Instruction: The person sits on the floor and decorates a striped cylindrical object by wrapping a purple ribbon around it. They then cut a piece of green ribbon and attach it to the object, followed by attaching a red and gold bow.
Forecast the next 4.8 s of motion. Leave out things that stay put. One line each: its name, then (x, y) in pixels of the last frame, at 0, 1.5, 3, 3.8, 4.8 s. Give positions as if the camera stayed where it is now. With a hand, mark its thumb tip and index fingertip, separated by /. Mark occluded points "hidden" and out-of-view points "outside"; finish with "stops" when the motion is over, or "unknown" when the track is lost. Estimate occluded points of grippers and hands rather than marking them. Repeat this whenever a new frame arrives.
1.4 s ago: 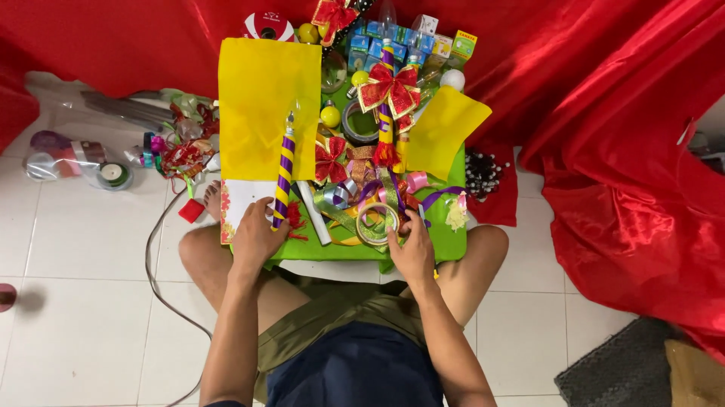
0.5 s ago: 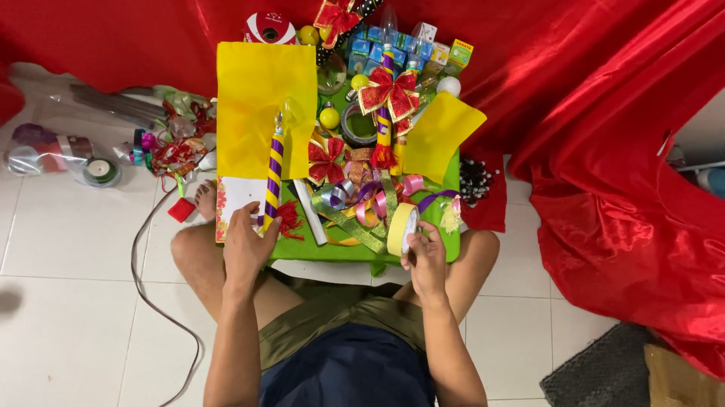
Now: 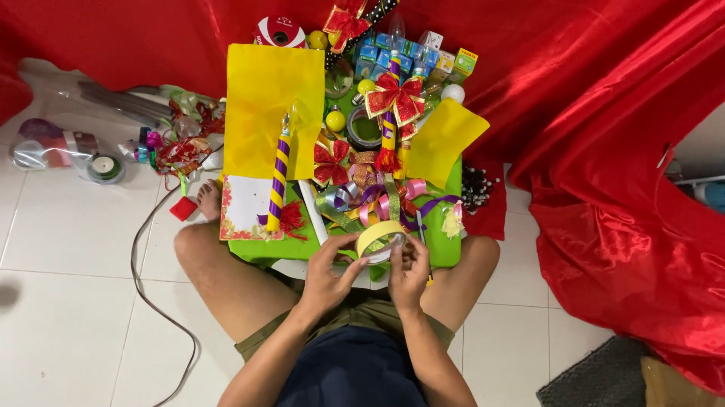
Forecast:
roll of pale yellow tape: (379, 242) (382, 242) (377, 244) (379, 245) (382, 258)
left hand: (366, 260)/(358, 233) (360, 250)/(359, 247) (353, 248)/(354, 245) (357, 250)/(357, 244) (355, 262)/(355, 258)
right hand: (396, 250)/(406, 237) (368, 266)/(372, 258) (362, 263)/(368, 257) (368, 264)/(373, 252) (386, 270)/(385, 257)

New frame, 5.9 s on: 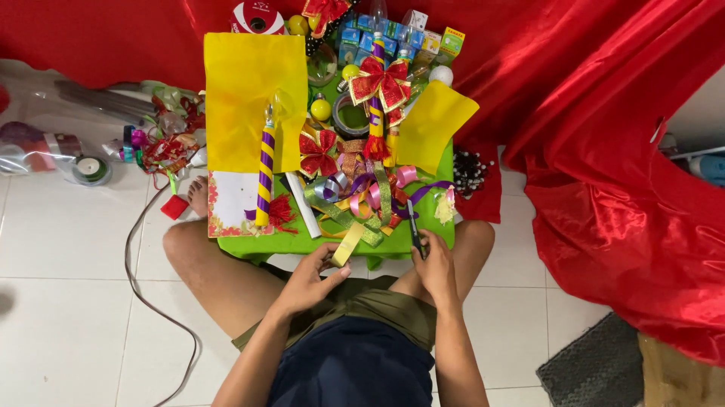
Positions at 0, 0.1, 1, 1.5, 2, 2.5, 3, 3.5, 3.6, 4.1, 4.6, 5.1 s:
roll of pale yellow tape: (348, 244) (348, 243) (340, 234) (339, 236) (337, 234) (339, 231) (298, 223) (324, 234) (328, 238) (363, 259) (403, 227) (402, 214)
black craft knife with yellow end: (416, 233) (417, 231) (365, 273) (365, 270) (358, 269) (356, 268) (425, 229) (418, 221) (415, 221) (408, 223) stops
small piece of tape: hidden hidden hidden hidden hidden hidden hidden hidden hidden hidden (319, 246) (341, 256)
left hand: (350, 271)/(351, 251) (344, 266)/(349, 249) (321, 245)/(340, 253) (339, 250)/(335, 256) (335, 250)/(335, 256) (333, 246)/(335, 251) (290, 236)/(300, 242) (317, 250)/(325, 250) (322, 252)/(331, 253) (353, 269)/(363, 272) (313, 245)/(325, 249) (336, 252)/(345, 261)
right hand: (414, 249)/(422, 231) (415, 252)/(423, 234) (371, 278)/(363, 266) (371, 275)/(361, 263) (365, 273)/(357, 261) (366, 272)/(360, 260) (427, 243)/(431, 230) (420, 229)/(426, 211) (412, 231)/(420, 211) (366, 255)/(362, 240) (414, 227)/(423, 213) (348, 262)/(345, 251)

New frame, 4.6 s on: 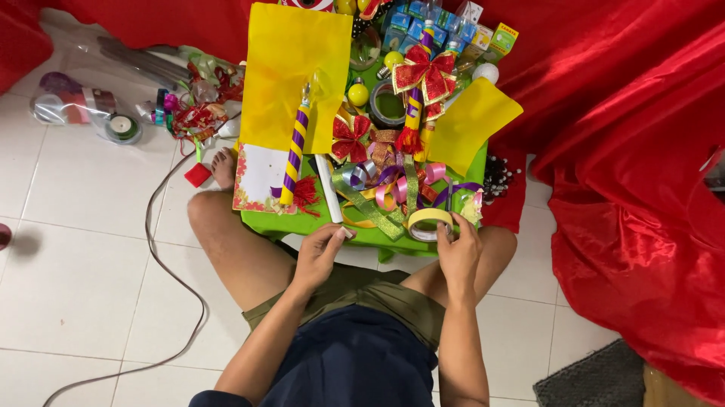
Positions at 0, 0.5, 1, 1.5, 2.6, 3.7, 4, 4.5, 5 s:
purple and yellow striped candle with bulb tip: (296, 144) (296, 144) (296, 144) (296, 144) (296, 144) (300, 137) (300, 133) (292, 154) (304, 190)
small piece of tape: (347, 233) (367, 246) (370, 248) (378, 259) (395, 258) (400, 256) (394, 257) (368, 270) (372, 267)
left hand: (341, 231)/(352, 236) (363, 241)/(371, 252) (368, 248)/(374, 251) (377, 258)/(384, 253) (296, 201)/(288, 195) (305, 170)/(285, 157) (303, 164)/(292, 157) (315, 197)/(316, 178) (330, 229)/(332, 210)
right hand: (442, 226)/(452, 213) (373, 253)/(372, 241) (374, 253)/(373, 246) (381, 256)/(380, 254) (396, 255)/(397, 254) (399, 253)/(399, 253) (393, 254)/(393, 252) (369, 270)/(369, 267) (377, 269)/(381, 266)

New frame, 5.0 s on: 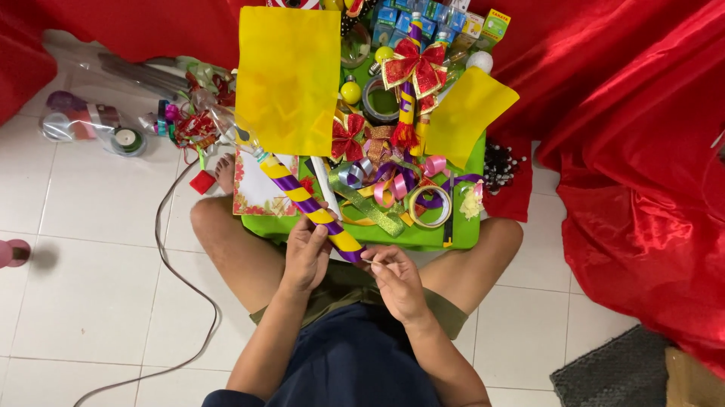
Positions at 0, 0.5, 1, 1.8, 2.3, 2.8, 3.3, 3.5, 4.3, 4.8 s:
purple and yellow striped candle with bulb tip: (294, 190) (298, 192) (292, 206) (294, 212) (285, 225) (285, 230) (294, 229) (296, 230) (307, 231) (305, 228)
small piece of tape: (368, 262) (378, 256) (376, 265) (379, 272) (378, 273) (380, 272) (372, 290) (367, 298) (386, 265) (375, 263)
left hand: (324, 227)/(326, 208) (329, 229)/(330, 209) (324, 240)/(330, 219) (321, 243)/(325, 222) (322, 251)/(322, 228) (324, 257)/(330, 233) (360, 277)/(339, 207) (364, 274)/(341, 210) (366, 281)/(356, 221) (364, 278)/(354, 220)
right hand: (373, 265)/(377, 261) (381, 258)/(382, 256) (374, 265)/(377, 263) (375, 275)/(378, 272) (381, 273)/(383, 270) (380, 273)/(382, 272) (370, 290)/(374, 288) (365, 299)/(369, 294) (387, 262)/(387, 262) (380, 261)/(373, 262)

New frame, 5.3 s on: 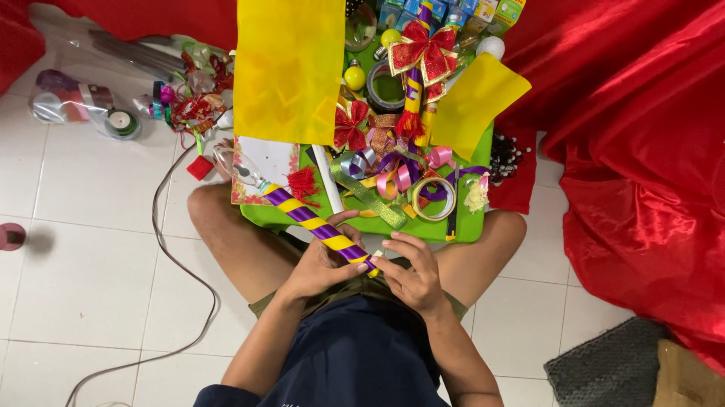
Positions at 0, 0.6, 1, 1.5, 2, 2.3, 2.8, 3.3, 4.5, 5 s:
purple and yellow striped candle with bulb tip: (306, 218) (296, 224) (289, 226) (292, 236) (311, 219) (333, 202) (365, 196) (306, 159) (292, 151) (295, 148)
red and gold bow: (350, 125) (350, 125) (350, 125) (350, 125) (350, 125) (350, 125) (350, 125) (350, 125) (342, 102) (369, 169)
left hand: (366, 273)/(357, 212) (364, 265)/(350, 210) (365, 261)/(348, 209) (365, 260)/(351, 214) (364, 258)/(362, 215) (374, 256)/(367, 212) (356, 217)/(361, 195) (303, 173)/(307, 155) (279, 157)/(280, 140) (295, 158)/(282, 143)
right hand: (382, 256)/(372, 259) (388, 263)/(378, 254) (371, 261)/(368, 250) (370, 257)/(370, 240) (365, 260)/(363, 239) (364, 256)/(365, 235) (373, 261)/(361, 253) (374, 240)/(368, 223) (354, 116)/(359, 99) (385, 185)/(381, 183)

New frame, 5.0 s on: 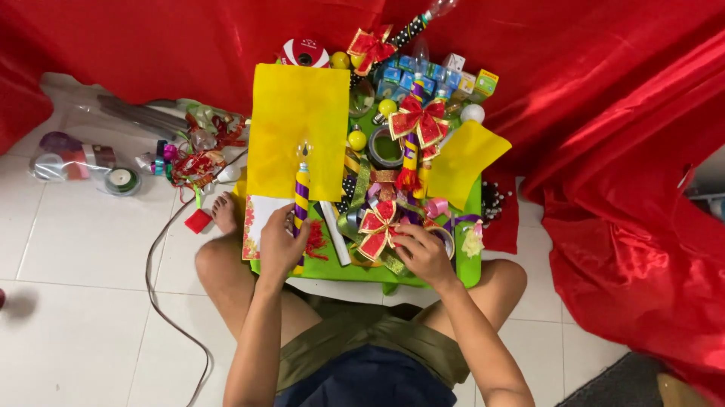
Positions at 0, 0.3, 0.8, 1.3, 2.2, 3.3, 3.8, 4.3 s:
purple and yellow striped candle with bulb tip: (301, 206) (307, 202) (286, 198) (293, 206) stops
roll of pale yellow tape: (439, 241) (436, 244) (408, 236) (429, 237) (364, 255) (364, 267) stops
left hand: (308, 219)/(294, 205) (317, 220)/(303, 207) (312, 223)/(304, 209) (389, 284)/(395, 272) (381, 288)/(378, 273) (382, 299)/(389, 284) stops
right hand: (394, 241)/(391, 240) (440, 247)/(434, 244) (430, 248)/(445, 238) (465, 253)/(469, 248) (390, 298)/(395, 293) (394, 280)/(395, 282) (396, 284)/(394, 274) (392, 279)/(392, 279)

